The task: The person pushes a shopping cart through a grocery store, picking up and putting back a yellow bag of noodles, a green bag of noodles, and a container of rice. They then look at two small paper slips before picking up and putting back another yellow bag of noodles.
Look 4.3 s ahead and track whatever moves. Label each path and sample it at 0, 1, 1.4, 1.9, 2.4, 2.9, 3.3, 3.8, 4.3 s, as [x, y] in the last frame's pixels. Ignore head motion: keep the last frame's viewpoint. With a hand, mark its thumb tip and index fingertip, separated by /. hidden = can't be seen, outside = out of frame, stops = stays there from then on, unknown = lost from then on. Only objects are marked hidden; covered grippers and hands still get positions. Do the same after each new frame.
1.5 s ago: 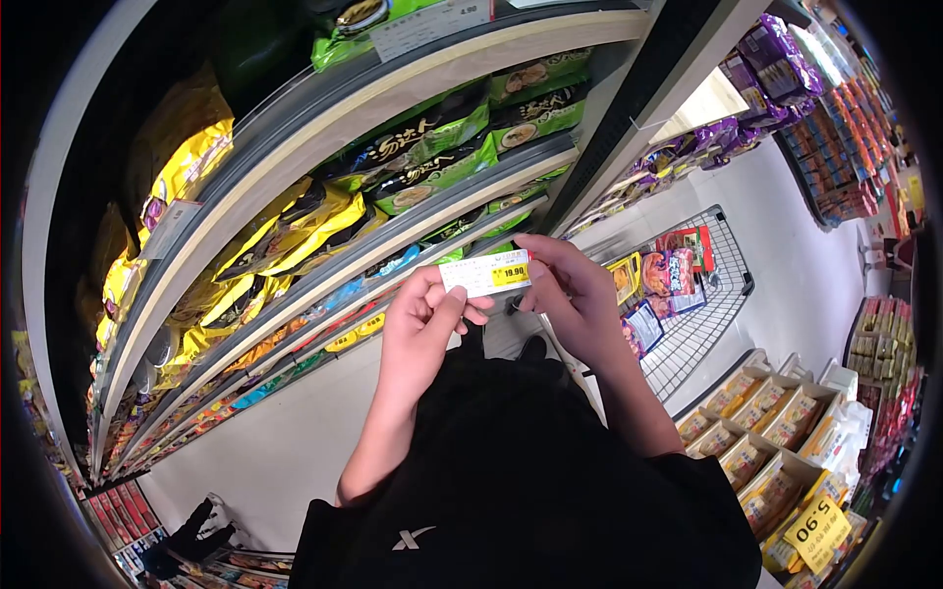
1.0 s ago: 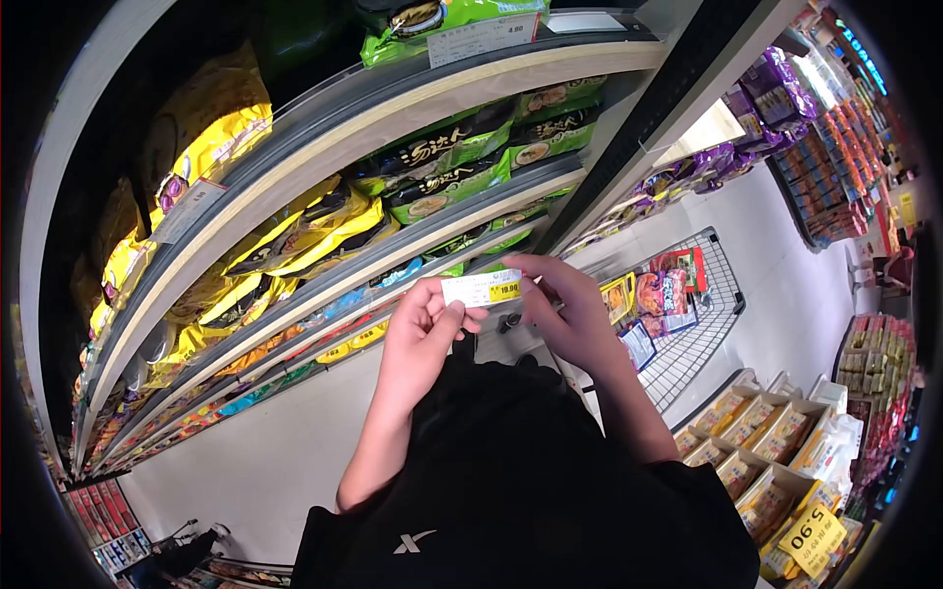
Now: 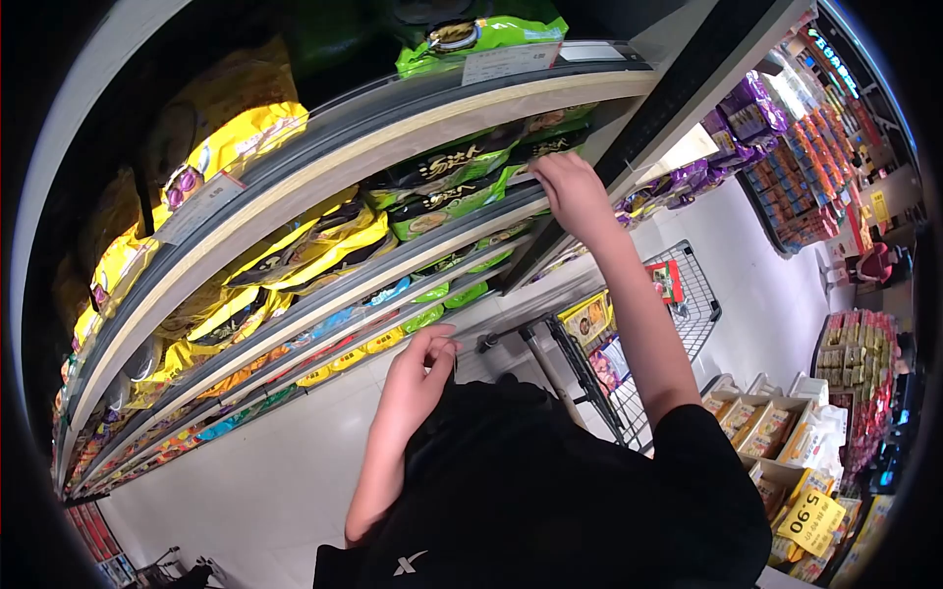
white and yellow paper price label: [523, 183] hidden hidden hidden hidden hidden [515, 203] stops
wire shopping cart with groceries: [626, 342] [626, 342] [626, 342] [626, 342] [626, 342] [668, 320] [680, 331] [687, 349] [640, 414]
left hand: [449, 351]/[451, 333] [452, 363]/[456, 347] [458, 361]/[460, 343] [478, 362]/[482, 346] [485, 365]/[487, 347] [518, 367]/[521, 355] [571, 360]/[578, 335] [566, 392]/[572, 370] [569, 475]/[568, 459]
right hand: [542, 178]/[540, 172] [516, 193]/[513, 188] [524, 208]/[516, 192] [540, 263]/[536, 246] [549, 159]/[546, 123] [579, 368]/[581, 360] [638, 449]/[652, 439] [641, 453]/[659, 438] [651, 476]/[666, 454]

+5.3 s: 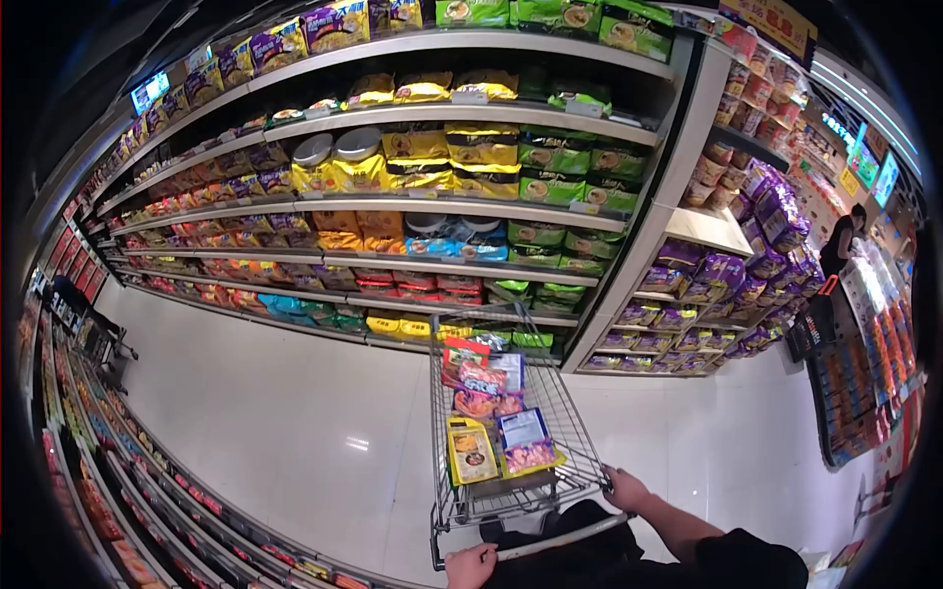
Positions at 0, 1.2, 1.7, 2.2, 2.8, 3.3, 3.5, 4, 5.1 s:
wire shopping cart with groceries: [498, 427] [587, 358] [618, 400] [615, 368] [538, 338] [515, 347] [509, 351] [509, 349] [516, 343]
left hand: [492, 550]/[494, 548] [607, 422]/[597, 437] [654, 446]/[642, 458] [649, 429]/[632, 443] [587, 433]/[592, 439] [578, 433]/[579, 442] [576, 425]/[575, 437] stops
right hand: [606, 494]/[605, 471] [602, 361]/[585, 356] [652, 388]/[644, 380] [647, 374]/[639, 363] [631, 249]/[619, 246] [584, 95]/[579, 87] [545, 84]/[539, 79] [493, 87]/[493, 83] [491, 61]/[485, 65]

